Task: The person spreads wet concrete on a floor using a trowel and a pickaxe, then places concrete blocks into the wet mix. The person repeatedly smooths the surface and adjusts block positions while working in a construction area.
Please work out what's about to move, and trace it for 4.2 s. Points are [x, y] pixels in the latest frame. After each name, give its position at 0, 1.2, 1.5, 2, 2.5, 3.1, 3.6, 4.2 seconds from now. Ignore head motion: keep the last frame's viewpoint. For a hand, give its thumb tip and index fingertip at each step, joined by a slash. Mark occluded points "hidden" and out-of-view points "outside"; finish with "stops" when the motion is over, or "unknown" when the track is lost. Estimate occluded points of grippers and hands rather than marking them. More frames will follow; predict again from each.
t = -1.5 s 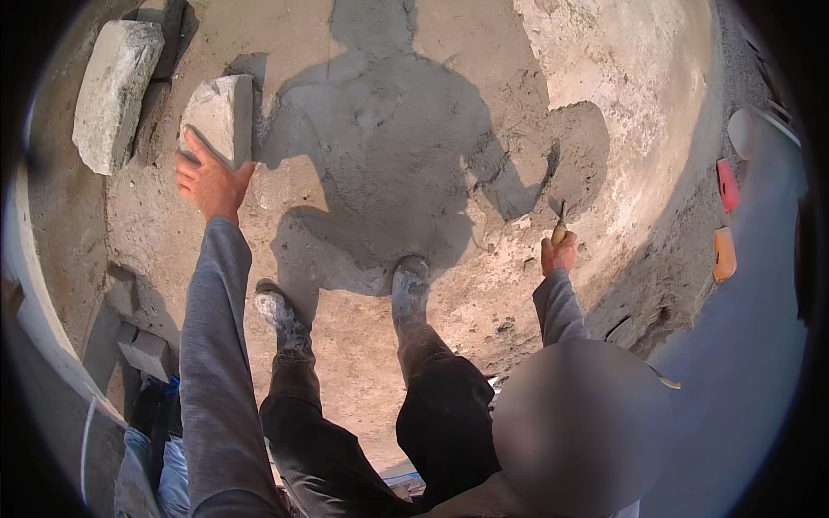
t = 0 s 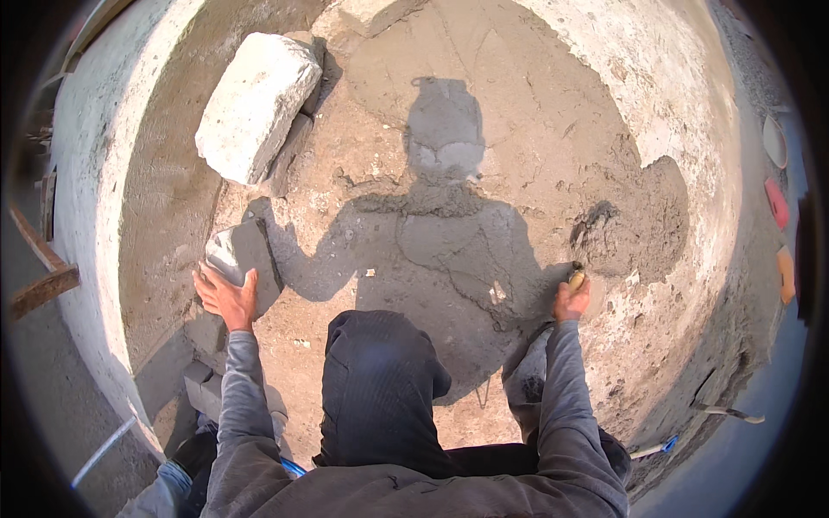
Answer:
steel trowel with yellow wooden handle: [578, 268] [385, 66] [440, 45] [352, 119] [363, 151] [448, 211] [423, 150] [564, 322]
left hand: [251, 274]/[199, 264] [268, 156]/[230, 115] [266, 157]/[230, 115] [266, 152]/[229, 115] [264, 154]/[228, 118] [265, 149]/[230, 115] [264, 144]/[229, 111] [251, 142]/[221, 113]
right hand: [564, 284]/[583, 272] [407, 79]/[411, 66] [454, 59]/[462, 50] [362, 127]/[372, 118] [386, 168]/[395, 155] [441, 251]/[458, 241] [416, 198]/[426, 187] [542, 343]/[558, 342]

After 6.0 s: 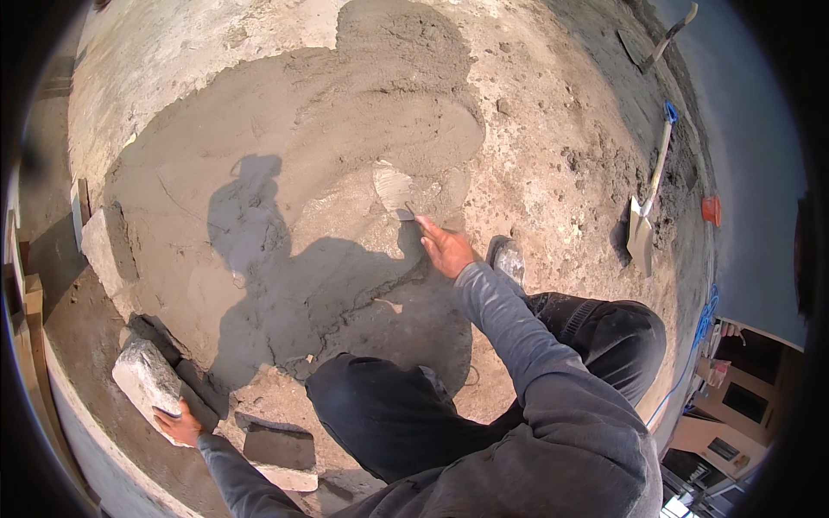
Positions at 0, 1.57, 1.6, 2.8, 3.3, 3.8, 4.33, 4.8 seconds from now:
steel trowel with yellow wooden handle: [400, 199] [430, 120] [424, 118] [274, 101] [269, 201] [283, 297] [367, 292] [304, 303]
left hand: [179, 395]/[153, 404] [250, 341]/[211, 328] [254, 345]/[216, 331] [509, 515]/outside [431, 474]/[400, 487] [432, 445]/[403, 461] [415, 454]/[393, 469] [418, 456]/[399, 476]
right hand: [436, 230]/[435, 203] [477, 127]/[457, 115] [470, 122]/[449, 112] [301, 89]/[286, 84] [294, 178]/[275, 175] [305, 274]/[284, 273] [378, 252]/[353, 260] [336, 292]/[313, 284]

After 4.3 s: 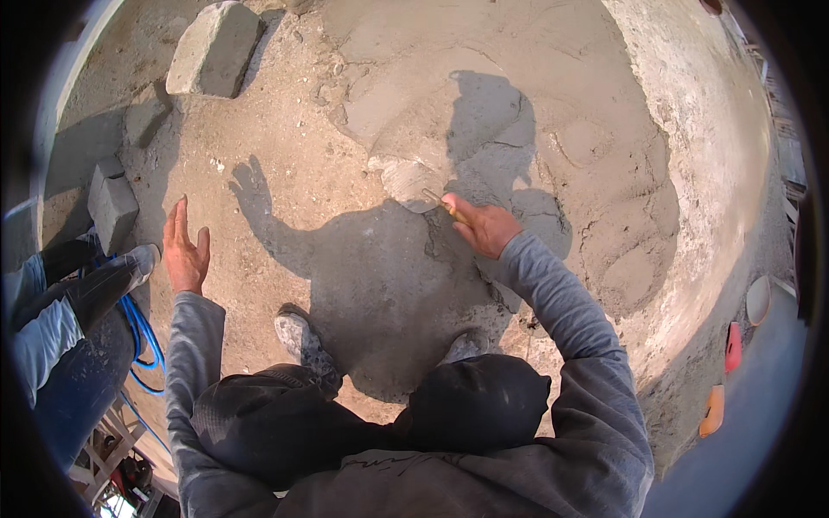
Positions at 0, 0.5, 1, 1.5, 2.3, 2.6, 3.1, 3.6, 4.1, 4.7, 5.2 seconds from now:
steel trowel with yellow wooden handle: [422, 189] [421, 114] [431, 155] [541, 312] [638, 295] [557, 354] [635, 367] [661, 249] [681, 240] [662, 180] [587, 178]
left hand: [193, 233]/[176, 201] [190, 237]/[165, 209] [173, 251]/[149, 233] [201, 163]/[187, 132] [128, 209]/[118, 171] [229, 144]/[245, 94] [537, 324]/[556, 305] [552, 357]/[557, 351] [535, 359]/[538, 354] [448, 378]/[438, 377] [346, 407]/[321, 408]
right hand: [471, 209]/[464, 180] [430, 153]/[439, 129] [466, 186]/[455, 157] [530, 356]/[543, 340] [632, 319]/[635, 313] [551, 385]/[559, 372] [618, 401]/[632, 390] [653, 286]/[659, 267] [676, 267]/[681, 252] [662, 202]/[664, 183] [585, 217]/[584, 191]

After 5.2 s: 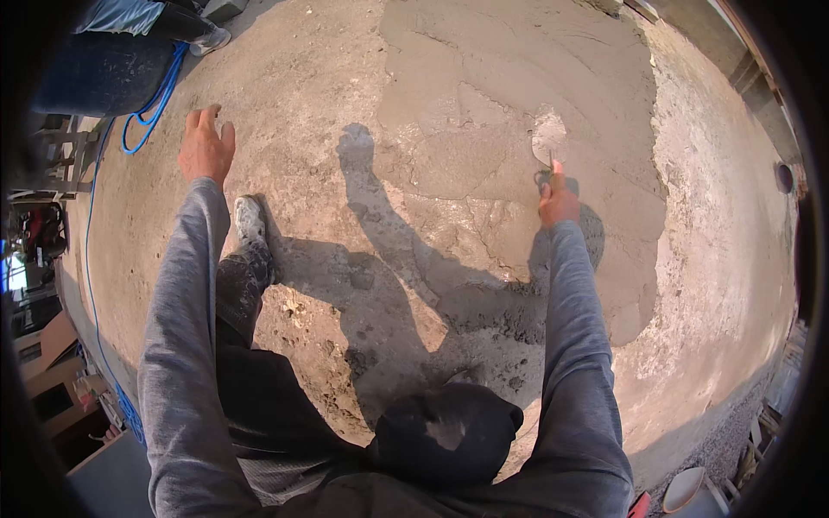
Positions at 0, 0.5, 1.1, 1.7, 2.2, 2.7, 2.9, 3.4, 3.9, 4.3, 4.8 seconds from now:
steel trowel with yellow wooden handle: [551, 145] [438, 261] [588, 302] [630, 329] [652, 274] [641, 192] [626, 120] [635, 176] [654, 258] [629, 207] [598, 139]
left hand: [232, 128]/[222, 112] [339, 261]/[342, 240] [324, 263]/[318, 249] [306, 168]/[299, 146] [120, 143]/[109, 128] [128, 300]/[116, 297] [148, 229]/[137, 220] [194, 220]/[185, 213] [178, 212]/[168, 205] [194, 209]/[185, 201] [193, 222]/[185, 215]
right hand: [537, 185]/[545, 160] [486, 276]/[469, 252] [576, 352]/[585, 330] [606, 348]/[623, 336] [634, 290]/[651, 278] [619, 186]/[632, 196] [617, 134]/[631, 131] [631, 191]/[643, 194] [641, 272]/[656, 267] [610, 226]/[625, 230] [604, 178]/[614, 166]

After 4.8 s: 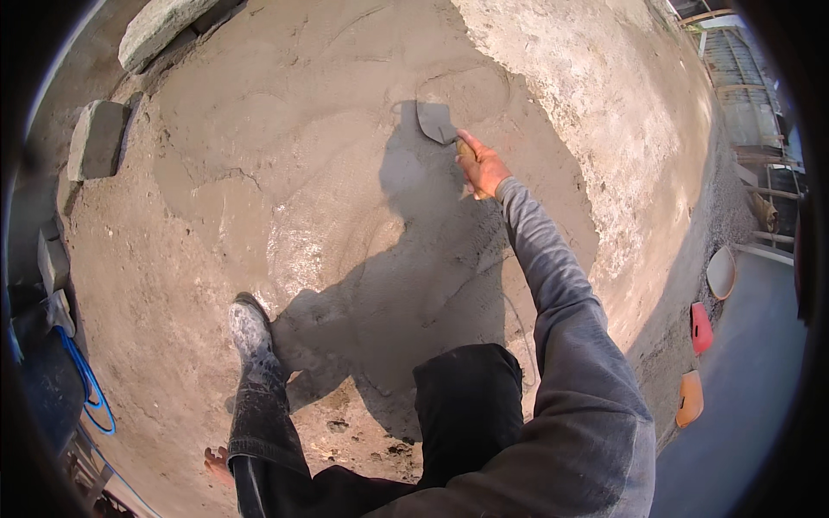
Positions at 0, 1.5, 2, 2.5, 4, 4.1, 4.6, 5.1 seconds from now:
steel trowel with yellow wooden handle: [443, 128] [598, 263] [553, 271] [428, 355] [410, 470] [439, 437] [497, 445] [497, 445]
shovel with wooden shaft and blue grip: hidden hidden hidden outside outside outside outside [583, 451]
left hand: [208, 451]/[198, 451] [219, 390]/[205, 385] outside outside outside outside outside [724, 435]/[727, 435]
right hand: [475, 167]/[476, 141] [582, 298]/[595, 278] [544, 311]/[552, 286] [481, 367]/[470, 347] [464, 459]/[450, 456] [492, 432]/[481, 422] outside [554, 473]/[554, 464]

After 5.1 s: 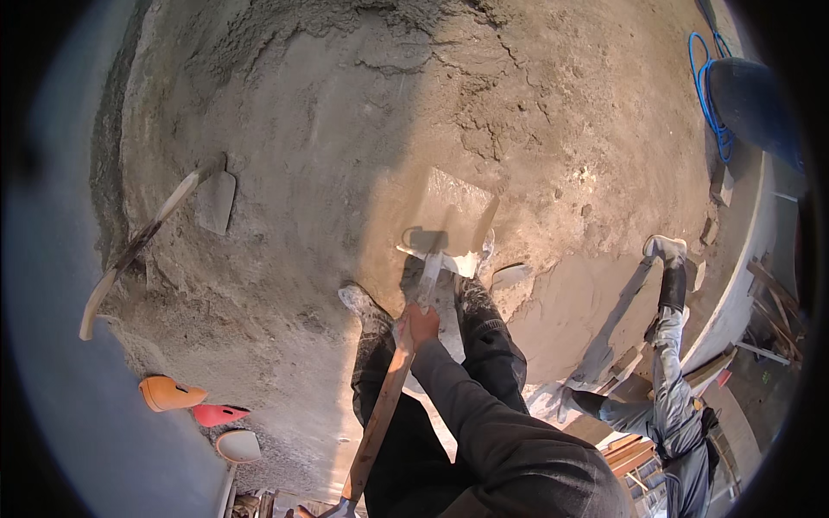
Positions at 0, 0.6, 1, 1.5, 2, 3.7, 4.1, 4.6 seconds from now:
shovel with wooden shaft and blue grip: [409, 339] [449, 194] [401, 275] [371, 271] [377, 130] [605, 310] [535, 252] [308, 264]
left hand: [311, 507]/[294, 509] [359, 395]/[383, 402] [304, 459]/[327, 467] [290, 476]/[315, 487] [294, 363]/[317, 370] [431, 221]/[416, 219] [212, 316]/[214, 324] [266, 467]/[269, 471]
right hand: [410, 303]/[415, 306] [452, 122]/[469, 119] [395, 225]/[406, 220] [352, 228]/[358, 227] [371, 87]/[378, 87] [614, 308]/[612, 311] [576, 217]/[573, 220] [291, 209]/[299, 209]

